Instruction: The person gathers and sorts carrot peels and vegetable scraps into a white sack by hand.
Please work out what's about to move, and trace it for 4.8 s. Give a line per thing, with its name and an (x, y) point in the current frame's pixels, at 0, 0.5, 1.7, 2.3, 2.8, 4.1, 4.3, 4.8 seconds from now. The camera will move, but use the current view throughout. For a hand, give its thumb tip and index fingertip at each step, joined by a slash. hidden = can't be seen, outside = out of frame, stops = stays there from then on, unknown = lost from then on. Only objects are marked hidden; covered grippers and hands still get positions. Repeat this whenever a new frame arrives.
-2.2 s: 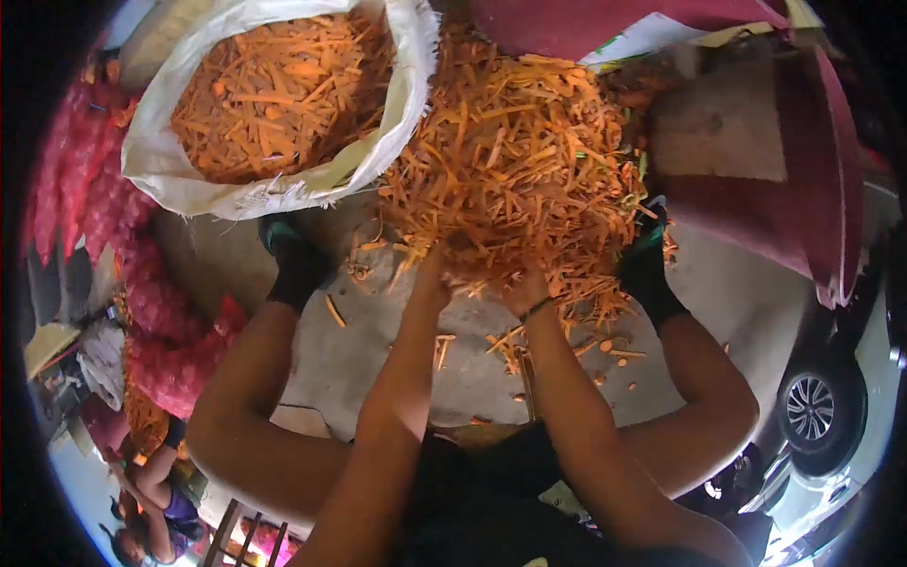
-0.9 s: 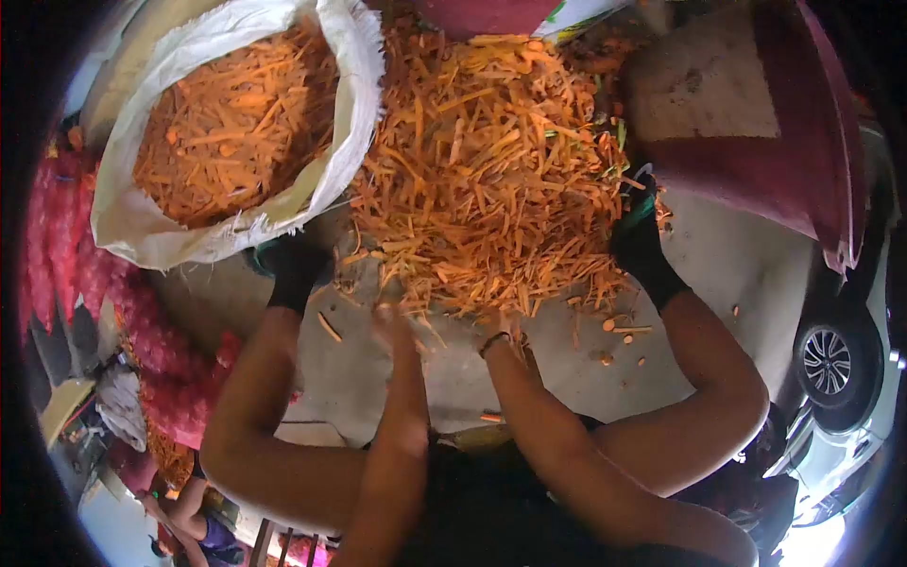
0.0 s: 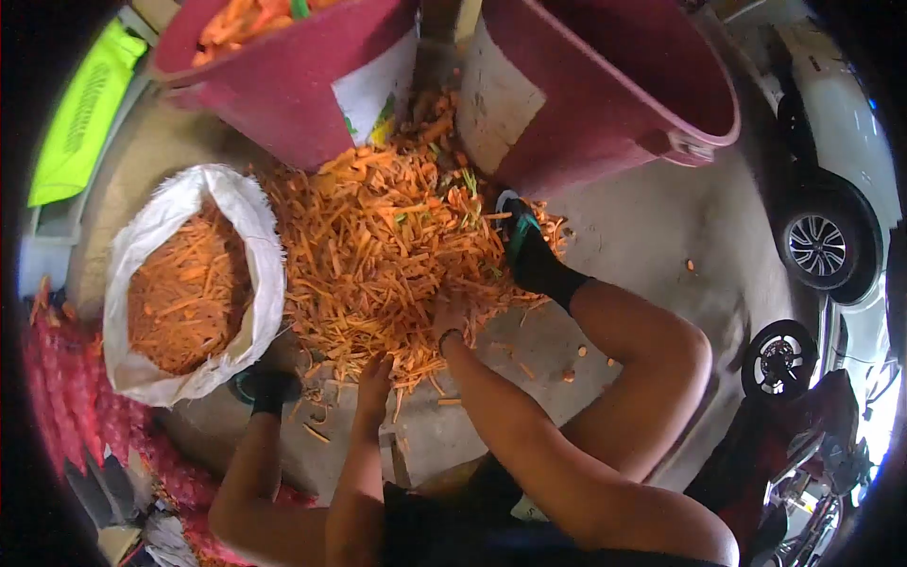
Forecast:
pile of carrot peels: (390, 262) (392, 336) (397, 297) (395, 253) (393, 242) (384, 264) stops
bunch of carrot peels: hidden hidden hidden hidden (406, 240) (276, 256) (174, 302) (176, 316)
left hand: (389, 356)/(384, 351) (325, 336)/(339, 324) (360, 383)/(352, 378) (297, 253)/(280, 275) (370, 239)/(328, 237) (261, 296)/(257, 278) (188, 324)/(189, 291) (152, 332)/(161, 313)
right hand: (430, 304)/(442, 291) (445, 360)/(443, 340) (421, 371)/(422, 364) (532, 241)/(550, 245) (462, 225)/(476, 227) (342, 231)/(331, 206) (157, 296)/(163, 252) (265, 290)/(279, 268)

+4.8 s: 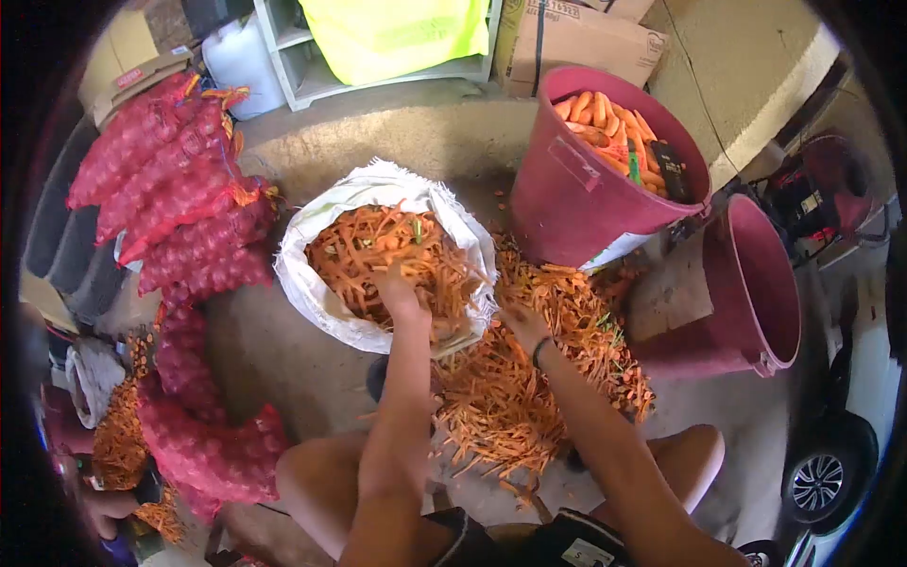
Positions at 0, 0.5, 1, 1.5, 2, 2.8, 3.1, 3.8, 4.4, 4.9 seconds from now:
white woven sack: (383, 258) (387, 261) (388, 260) (340, 206) (378, 230) (376, 241) stops
pile of carrot peels: (546, 361) (546, 361) (546, 361) (546, 361) (546, 361) (540, 369) (520, 365) (517, 358) (511, 336) (511, 336)
bunch of carrot peels: hidden hidden hidden hidden hidden hidden hidden (521, 392) (562, 377) (608, 357)
left hand: (389, 259)/(396, 254) (317, 274)/(283, 268) (301, 268)/(310, 272) (205, 230)/(215, 220) (263, 248)/(234, 236) (565, 344)/(549, 322) (479, 397)/(453, 405) (500, 365)/(500, 380) (547, 374)/(550, 381) (618, 349)/(626, 347)
right hand: (498, 315)/(506, 309) (478, 302)/(487, 306) (469, 279)/(485, 278) (404, 114)/(410, 113) (499, 238)/(527, 226) (571, 436)/(570, 434) (557, 455)/(543, 465) (554, 378)/(545, 403) (598, 379)/(580, 376) (674, 360)/(647, 340)

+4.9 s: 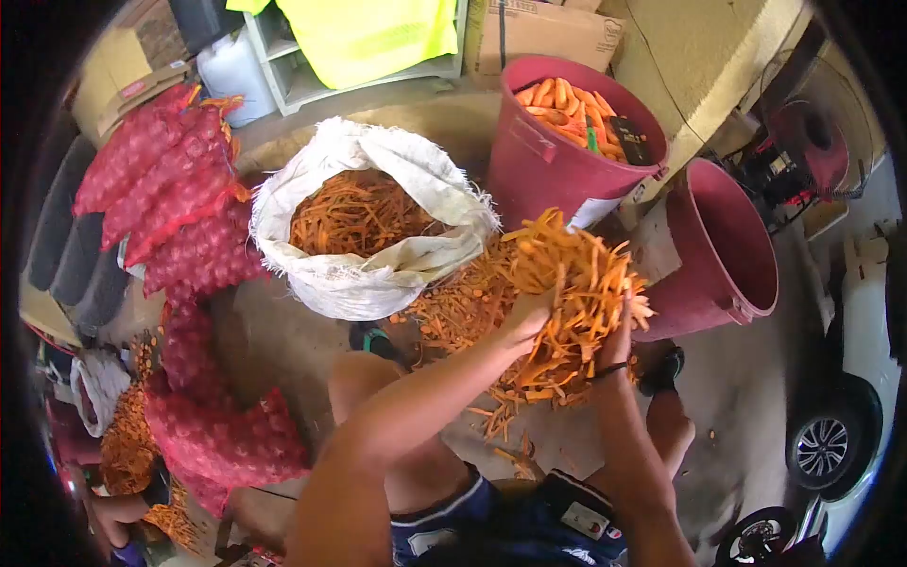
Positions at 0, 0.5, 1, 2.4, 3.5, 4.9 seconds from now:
pile of carrot peels: (482, 319) (482, 319) (482, 319) (511, 334) (517, 327) (498, 304)
bunch of carrot peels: (570, 295) (505, 152) (347, 205) hidden hidden hidden
bunch of carrot peels with green stems: hidden hidden hidden (542, 305) (547, 300) (432, 194)
left hand: (573, 280)/(583, 281) (477, 137)/(491, 142) (292, 203)/(302, 207) (488, 261)/(458, 275) (510, 285)/(504, 295) (370, 161)/(386, 177)
right hand: (634, 295)/(608, 282) (577, 137)/(558, 132) (342, 234)/(347, 205) (598, 329)/(615, 337) (595, 296)/(582, 302) (508, 173)/(485, 178)

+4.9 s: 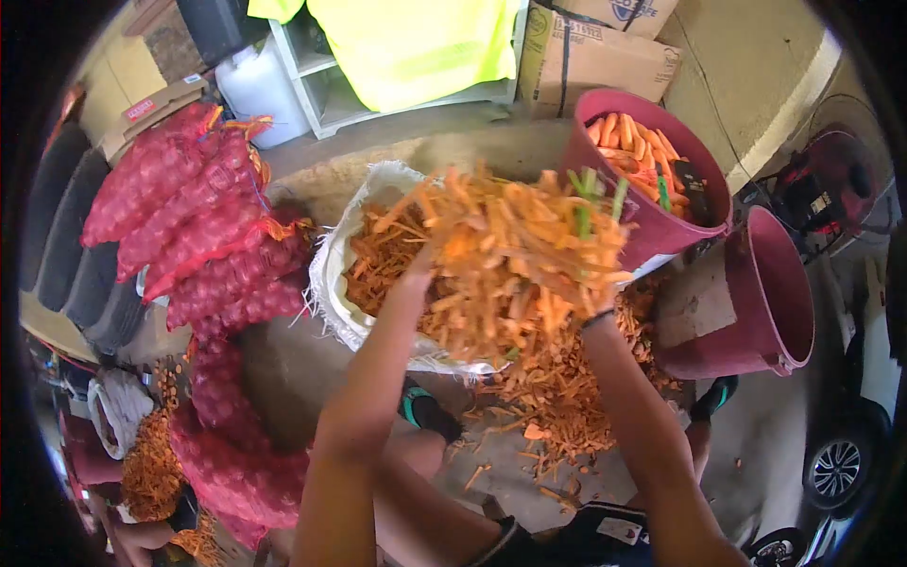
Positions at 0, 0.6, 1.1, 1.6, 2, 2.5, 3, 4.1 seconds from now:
white woven sack: (390, 269) (390, 269) (388, 278) (410, 269) stops
pile of carrot peels: (567, 390) (567, 390) (567, 390) (567, 390) (567, 390) (587, 357) (577, 362) (580, 378)
bunch of carrot peels with green stems: (517, 262) (411, 269) (397, 270) hidden hidden hidden hidden hidden
left hand: (451, 225)/(463, 239) (335, 300)/(320, 292) (292, 285)/(297, 279) (321, 255)/(303, 251) (482, 274)/(472, 236) (541, 253)/(531, 252) (553, 278)/(534, 273) (575, 339)/(558, 332)
right hand: (598, 242)/(568, 240) (442, 249)/(465, 244) (342, 297)/(333, 275) (373, 219)/(370, 214) (561, 347)/(558, 341) (641, 304)/(642, 302) (633, 288)/(637, 283) (630, 353)/(639, 364)

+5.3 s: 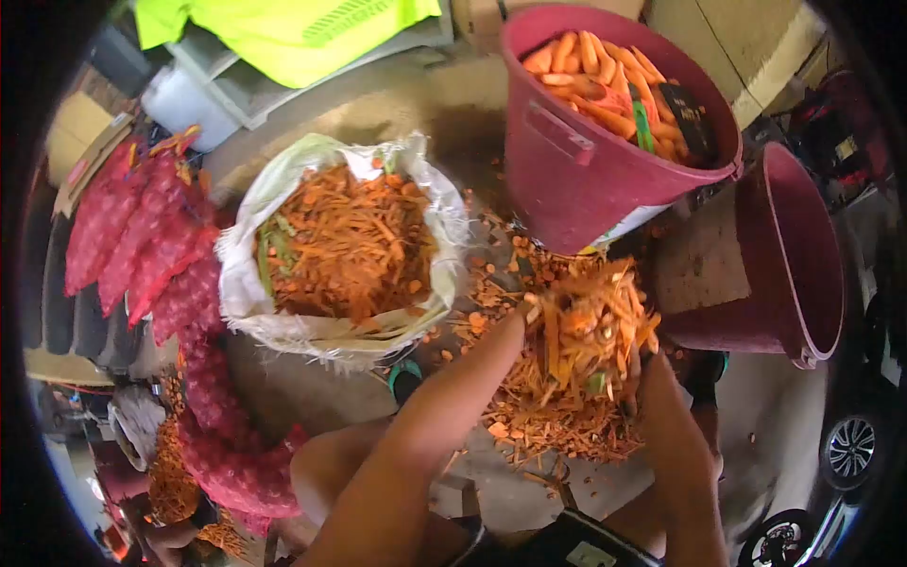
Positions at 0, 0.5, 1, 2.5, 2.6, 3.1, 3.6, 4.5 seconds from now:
white woven sack: (344, 248) (344, 248) (344, 248) (344, 248) (344, 248) (333, 256) (310, 252) (324, 247)
pile of carrot peels: (560, 404) (560, 404) (558, 367) (532, 417) (532, 417) (532, 417) (532, 417) (543, 361)
bunch of carrot peels: (588, 326) (299, 253) hidden hidden hidden hidden hidden hidden
bunch of carrot peels: hidden hidden hidden (569, 329) (552, 306) (303, 240) (280, 245) hidden
left hand: (557, 267)/(554, 273) (262, 178)/(248, 180) (562, 334)/(546, 321) (550, 300)/(555, 309) (526, 267)/(527, 277) (253, 179)/(248, 194) (205, 197)/(207, 205) (554, 294)/(537, 275)
right hand: (672, 357)/(654, 344) (319, 225)/(324, 212) (635, 414)/(632, 420) (601, 314)/(594, 304) (585, 287)/(579, 274) (303, 270)/(303, 232) (263, 244)/(264, 222) (639, 388)/(641, 386)

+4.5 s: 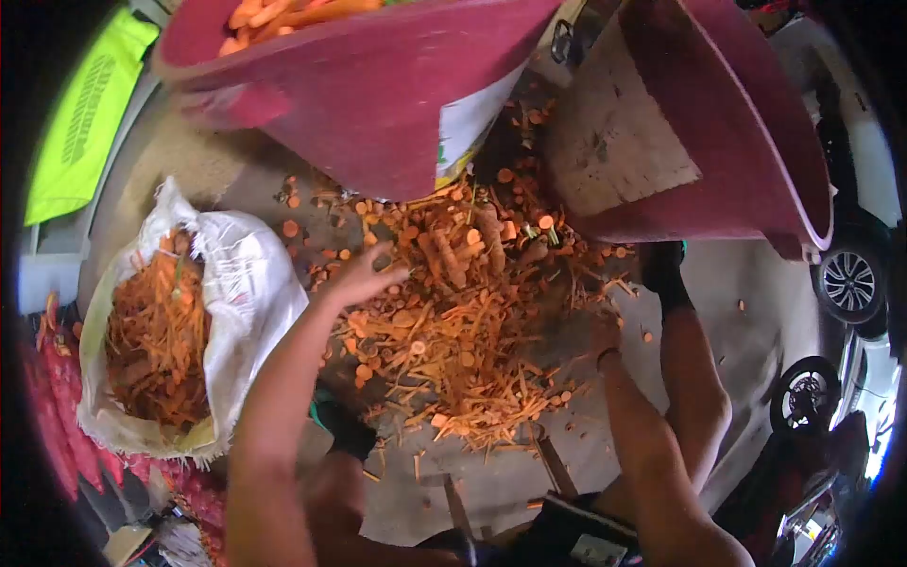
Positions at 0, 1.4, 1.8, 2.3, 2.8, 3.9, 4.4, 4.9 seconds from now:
pile of carrot peels: (461, 319) (369, 446) (369, 446) (469, 350) (472, 341) (356, 395) stops
handful of carrot scraps: hidden (288, 287) (119, 389) hidden hidden hidden hidden hidden
handful of carrot slices and peels: hidden hidden hidden hidden (477, 353) (371, 333) (148, 367) (135, 364)
left hand: (406, 271)/(383, 249) (246, 307)/(262, 281) (108, 419)/(108, 419) (401, 323)/(373, 307) (462, 299)/(414, 290) (335, 293)/(356, 274) (114, 370)/(97, 350) unknown
right hand: (584, 311)/(586, 305) (262, 277)/(289, 233) (90, 353)/(89, 316) (563, 388)/(563, 396) (537, 371)/(545, 398) (418, 280)/(376, 255) (152, 368)/(157, 314) (143, 380)/(124, 333)

